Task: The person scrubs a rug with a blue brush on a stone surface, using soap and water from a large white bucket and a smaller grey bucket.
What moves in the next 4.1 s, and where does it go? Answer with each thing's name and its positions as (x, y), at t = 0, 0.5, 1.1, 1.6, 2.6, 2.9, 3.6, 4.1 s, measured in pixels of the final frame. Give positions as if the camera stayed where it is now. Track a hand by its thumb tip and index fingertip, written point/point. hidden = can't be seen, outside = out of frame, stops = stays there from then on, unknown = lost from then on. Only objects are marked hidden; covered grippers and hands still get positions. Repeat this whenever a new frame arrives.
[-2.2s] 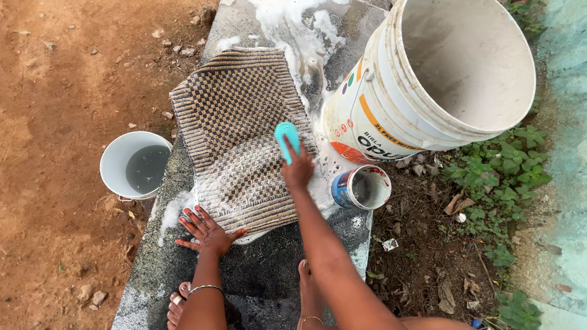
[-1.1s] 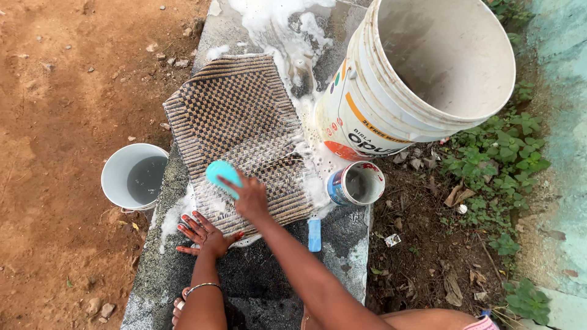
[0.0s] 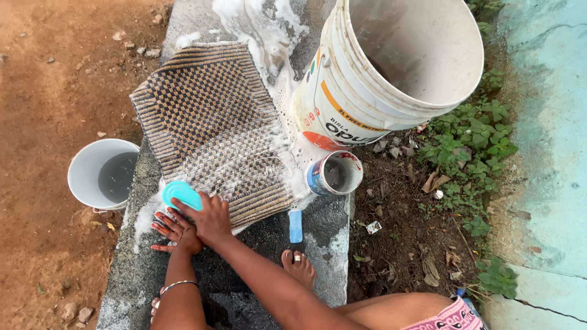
turquoise scrub brush: (183, 197) (238, 164) (229, 153) (271, 132) (173, 169) (277, 116) (257, 117) (252, 117)
right hand: (209, 203)/(181, 192) (241, 186)/(230, 162) (237, 174)/(222, 153) (265, 154)/(259, 125) (191, 178)/(170, 166) (267, 138)/(267, 110) (247, 143)/(249, 113) (248, 138)/(245, 111)

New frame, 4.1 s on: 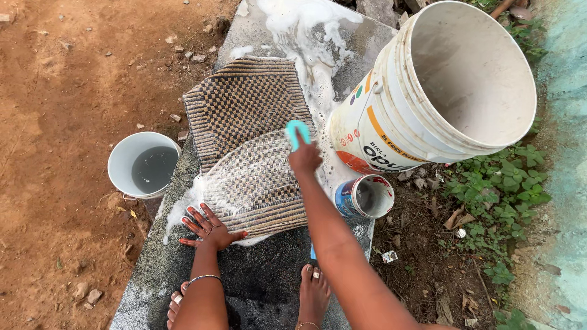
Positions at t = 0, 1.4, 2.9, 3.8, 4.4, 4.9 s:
turquoise scrub brush: (298, 136) (307, 137) (319, 169) (291, 198) (290, 192) (263, 207)
brown checkered woven rug: (253, 147) (253, 147) (266, 167) (244, 165) (237, 162) (243, 154)
left hand: (249, 234)/(201, 206) (252, 237)/(205, 208) (234, 237)/(219, 239) (250, 229)/(232, 208) (272, 247)/(273, 241) (262, 264)/(269, 244)
right hand: (291, 155)/(293, 130) (292, 155)/(298, 128) (317, 184)/(323, 165) (284, 220)/(293, 196) (284, 211)/(296, 194) (270, 224)/(259, 210)

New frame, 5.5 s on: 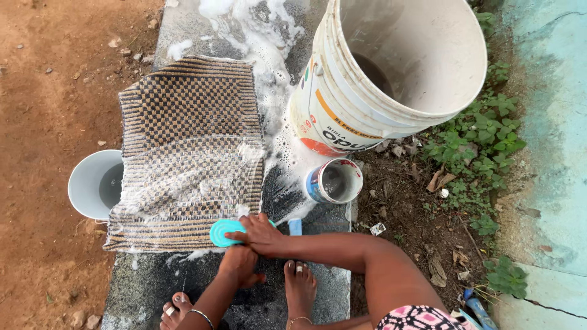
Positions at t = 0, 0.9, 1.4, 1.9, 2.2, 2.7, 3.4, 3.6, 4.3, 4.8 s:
turquoise scrub brush: (231, 233) (235, 195) (242, 210) (237, 219) (255, 138) (261, 132) (245, 218) (252, 164) (237, 214) (226, 217)
left hand: (261, 281)/(244, 247) (256, 277)/(252, 234) (253, 275)/(254, 233) (257, 275)/(247, 242) (261, 274)/(252, 231) (269, 274)/(257, 227) (261, 278)/(248, 237) (258, 279)/(254, 229) stops
right hand: (244, 222)/(224, 221) (250, 203)/(232, 194) (261, 205)/(239, 196) (251, 212)/(233, 205) (265, 158)/(250, 141) (264, 147)/(258, 132) (260, 213)/(243, 203) (266, 180)/(248, 171) (254, 206)/(236, 199) (239, 210)/(222, 213)

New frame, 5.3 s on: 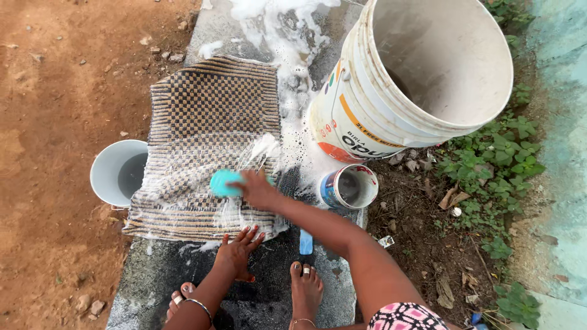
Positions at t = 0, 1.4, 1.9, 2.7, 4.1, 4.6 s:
turquoise scrub brush: (229, 183) (225, 199) (224, 178) (211, 205) (191, 177) (175, 219)
left hand: (253, 284)/(260, 237) (227, 290)/(234, 234) (226, 298)/(237, 236) (228, 299)/(240, 238) (185, 281)/(180, 230) (181, 290)/(182, 237)
right hand: (242, 188)/(229, 183) (238, 202)/(217, 198) (243, 182)/(224, 173) (226, 204)/(208, 198) (211, 200)/(187, 182) (203, 214)/(171, 209)

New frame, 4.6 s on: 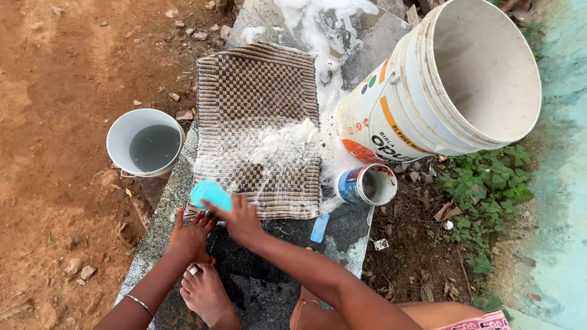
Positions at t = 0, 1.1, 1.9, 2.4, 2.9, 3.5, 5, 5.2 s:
turquoise scrub brush: (213, 198) (226, 144) (203, 196) (222, 184) (241, 182) (298, 161) (286, 161) (306, 153)
left hand: (211, 267)/(216, 217) (215, 272)/(218, 218) (212, 267)/(208, 218) (213, 270)/(212, 220) (212, 271)/(216, 219) (218, 266)/(214, 221) (220, 251)/(214, 217) (225, 255)/(217, 218)
right hand: (237, 198)/(213, 188) (239, 166)/(214, 150) (223, 198)/(195, 191) (240, 187)/(214, 179) (260, 192)/(239, 177) (296, 183)/(288, 156) (288, 181)/(285, 154) (295, 176)/(297, 148)

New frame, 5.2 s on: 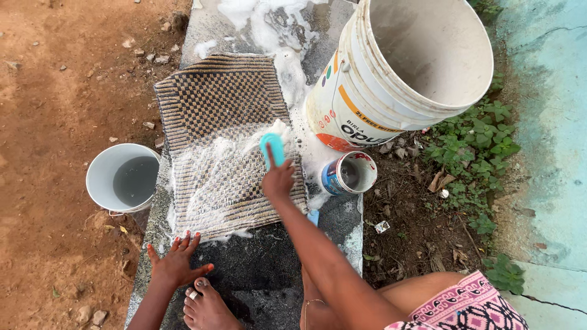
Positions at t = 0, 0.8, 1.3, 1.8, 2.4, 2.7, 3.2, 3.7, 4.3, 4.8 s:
turquoise scrub brush: (273, 151) (183, 209) (286, 137) (287, 142) (288, 169) (197, 198) (210, 194) (210, 195) (186, 207) (201, 203)
brown checkered woven rug: (228, 145) (228, 145) (228, 145) (229, 149) (233, 167) (234, 162) stops
left hand: (212, 267)/(198, 233) (209, 274)/(194, 237) (197, 222)/(169, 208) (184, 214)/(178, 216) (194, 252)/(176, 249) (213, 254)/(199, 220) (219, 269)/(197, 229) (215, 265)/(196, 226) (207, 271)/(190, 226) (209, 274)/(194, 227)
right hand: (268, 176)/(262, 148) (207, 214)/(179, 201) (276, 152)/(303, 133) (278, 161)/(301, 155) (287, 191)/(303, 168) (220, 218)/(205, 196) (229, 214)/(211, 196) (230, 211)/(213, 194) (214, 220)/(191, 209) (227, 217)/(208, 196)

